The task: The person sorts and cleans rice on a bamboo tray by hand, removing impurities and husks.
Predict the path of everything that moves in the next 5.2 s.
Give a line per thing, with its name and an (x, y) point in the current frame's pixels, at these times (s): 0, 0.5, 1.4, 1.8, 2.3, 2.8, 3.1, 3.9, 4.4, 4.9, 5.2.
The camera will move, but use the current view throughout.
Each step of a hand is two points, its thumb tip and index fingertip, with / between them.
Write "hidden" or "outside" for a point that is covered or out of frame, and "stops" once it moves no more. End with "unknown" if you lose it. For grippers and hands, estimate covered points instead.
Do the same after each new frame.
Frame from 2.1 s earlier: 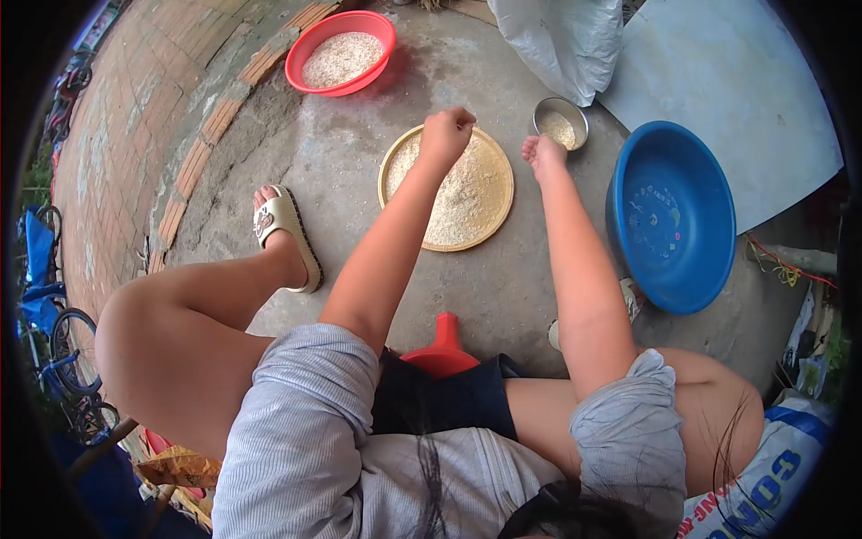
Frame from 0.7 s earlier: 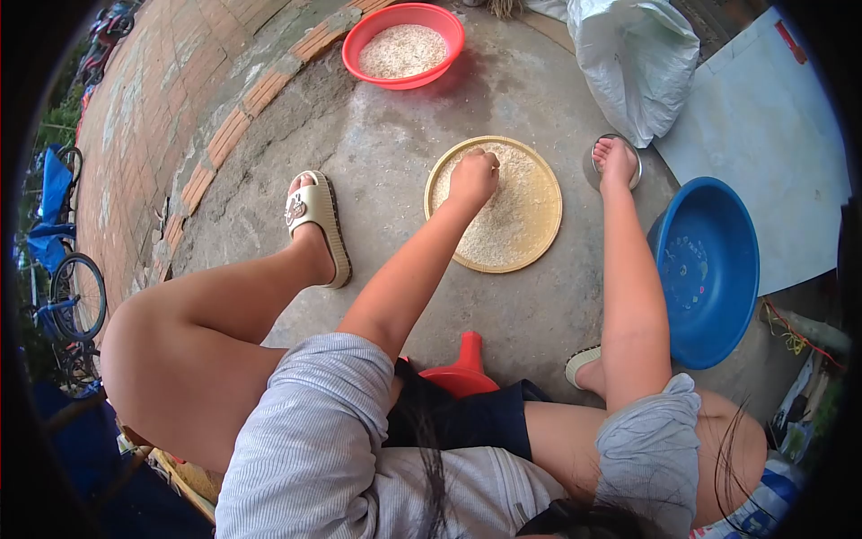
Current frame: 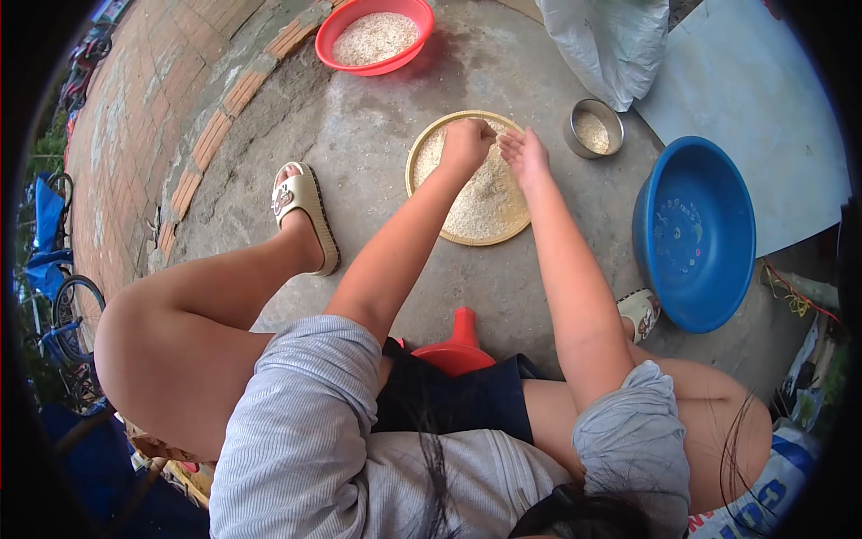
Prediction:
round bamboo tray with rice: (474, 178) (474, 178) (474, 178) (477, 178) (475, 177) (445, 149) (533, 136) (584, 100) (572, 110) (527, 65) (570, 79)
left hand: (490, 140)/(490, 133) (487, 127)/(485, 118) (463, 154)/(463, 151) (435, 162)/(428, 141) (413, 160)/(405, 150) (383, 109)/(384, 109) (454, 86)/(448, 91) outside/(423, 21) (463, 17)/(456, 31) outside/(416, 6) (461, 10)/(447, 23)
right hand: (529, 126)/(514, 129) (583, 117)/(575, 109) (542, 163)/(553, 156) (539, 166)/(544, 166) (537, 168)/(544, 167) (535, 137)/(534, 136) (607, 114)/(611, 126) (697, 88)/(688, 91) (663, 102)/(656, 110) (646, 48)/(646, 57) (649, 56)/(644, 71)

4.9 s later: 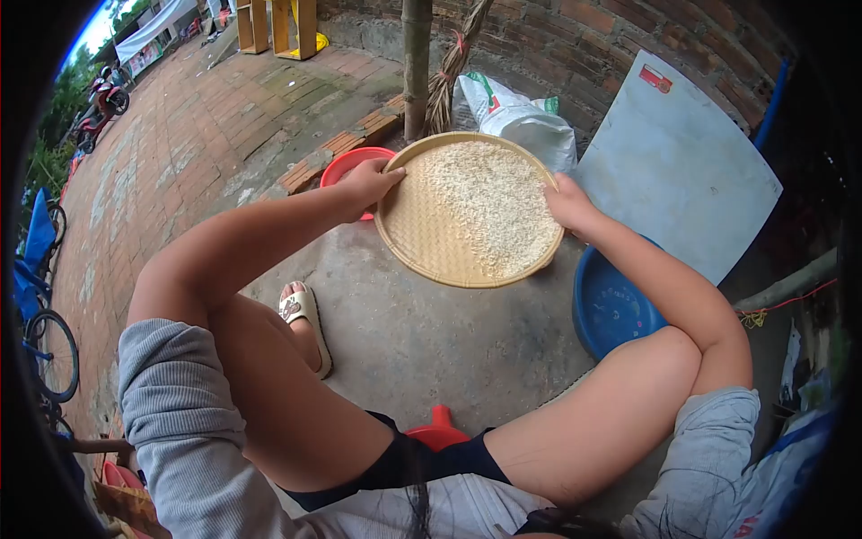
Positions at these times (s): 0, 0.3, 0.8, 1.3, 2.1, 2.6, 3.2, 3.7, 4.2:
round bamboo tray with rice: (470, 210) (498, 214) (477, 205) (464, 211) (518, 221) (553, 203) (525, 199) (558, 215) (559, 210)
left hand: (406, 170)/(407, 174) (433, 180)/(424, 187) (408, 167)/(403, 172) (395, 170)/(395, 177) (454, 173)/(448, 182) (495, 151)/(492, 158) (470, 139)/(470, 146) (502, 154)/(501, 160) (496, 149)/(494, 158)
right hand: (541, 182)/(544, 187) (550, 185)/(549, 196) (541, 177)/(544, 186) (538, 183)/(538, 195) (579, 204)/(579, 210) (615, 200)/(609, 204) (604, 204)/(596, 208) (629, 215)/(624, 220) (629, 204)/(621, 211)

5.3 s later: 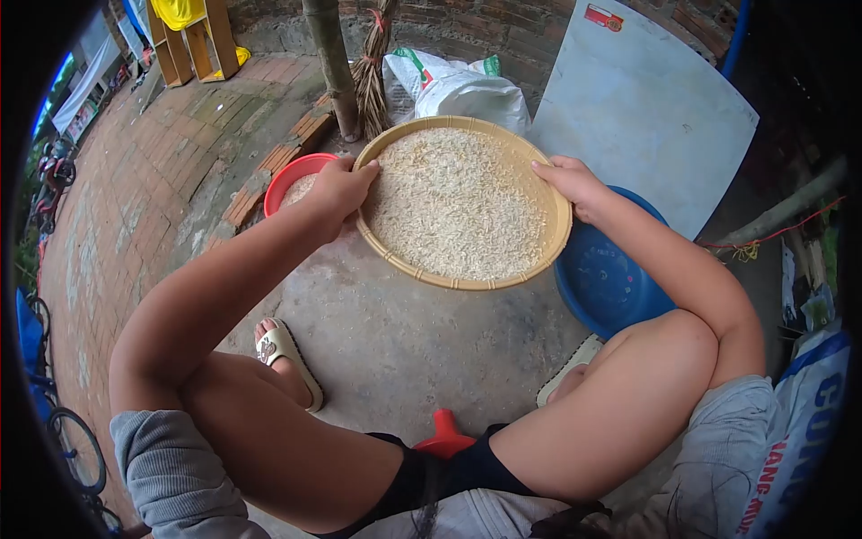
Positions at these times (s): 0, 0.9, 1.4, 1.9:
round bamboo tray with rice: (462, 202) (502, 213) (516, 214) (528, 210)
left hand: (375, 164)/(374, 174) (426, 174)/(414, 177) (433, 159)/(426, 166) (448, 142)/(449, 150)
right hand: (535, 161)/(532, 171) (562, 174)/(559, 180) (584, 184)/(578, 188) (610, 189)/(601, 191)

